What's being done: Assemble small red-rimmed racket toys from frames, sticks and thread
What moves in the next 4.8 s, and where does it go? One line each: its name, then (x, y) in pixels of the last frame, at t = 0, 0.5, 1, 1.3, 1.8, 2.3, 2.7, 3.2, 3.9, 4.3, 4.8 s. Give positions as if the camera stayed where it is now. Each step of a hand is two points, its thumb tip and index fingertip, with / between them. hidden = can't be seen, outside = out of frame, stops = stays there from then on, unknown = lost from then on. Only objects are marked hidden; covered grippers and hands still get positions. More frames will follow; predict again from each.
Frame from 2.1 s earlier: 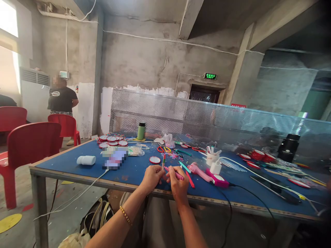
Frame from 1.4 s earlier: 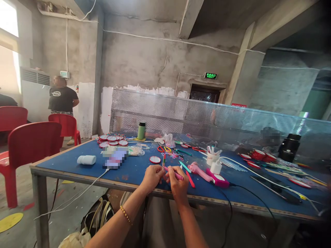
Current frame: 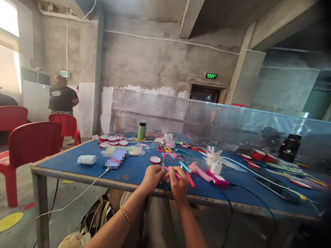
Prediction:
right hand: (170, 167)/(169, 173) (169, 166)/(168, 174) (171, 166)/(169, 174) (171, 167)/(169, 173) (169, 166)/(168, 174) (171, 167)/(169, 174) (172, 166)/(170, 173) (174, 168)/(173, 167) (170, 167)/(168, 168) stops

